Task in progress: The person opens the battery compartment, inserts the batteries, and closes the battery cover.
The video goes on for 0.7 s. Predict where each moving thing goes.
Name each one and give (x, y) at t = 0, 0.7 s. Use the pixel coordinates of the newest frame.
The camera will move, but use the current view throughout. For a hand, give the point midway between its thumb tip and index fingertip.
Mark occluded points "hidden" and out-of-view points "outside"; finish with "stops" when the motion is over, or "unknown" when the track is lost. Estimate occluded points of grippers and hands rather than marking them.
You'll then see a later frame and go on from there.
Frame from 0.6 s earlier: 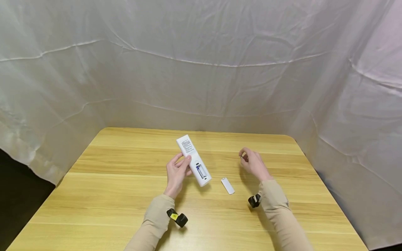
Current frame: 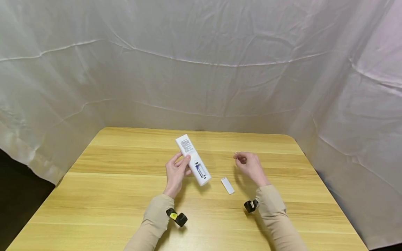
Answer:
small battery: (236, 155) (224, 161)
right hand: (237, 159) (225, 164)

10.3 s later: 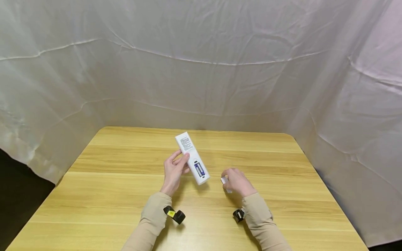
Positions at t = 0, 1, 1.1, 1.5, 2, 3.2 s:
white battery cover: (225, 183) (222, 166) (222, 164) (221, 162) (213, 161) hidden
right hand: (225, 182) (222, 165) (222, 163) (220, 161) (212, 161) unknown

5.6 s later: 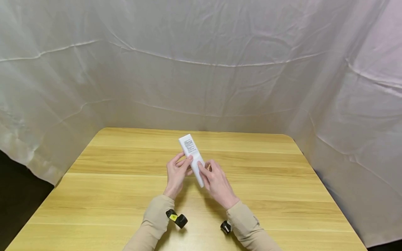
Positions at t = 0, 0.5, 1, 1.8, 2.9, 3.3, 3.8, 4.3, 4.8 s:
white remote control: (195, 160) (195, 160) (195, 160) (193, 160) (186, 159) (189, 151) (197, 156) (195, 164) (195, 167)
white battery cover: (200, 172) (199, 172) (199, 172) (199, 171) (184, 172) hidden hidden hidden hidden
left hand: (191, 154) (191, 154) (191, 154) (188, 154) (186, 152) (188, 154) (195, 160) (198, 163) (200, 167)
right hand: (200, 168) (200, 169) (200, 168) (202, 167) (217, 167) (225, 165) (230, 165) (233, 165) (235, 164)

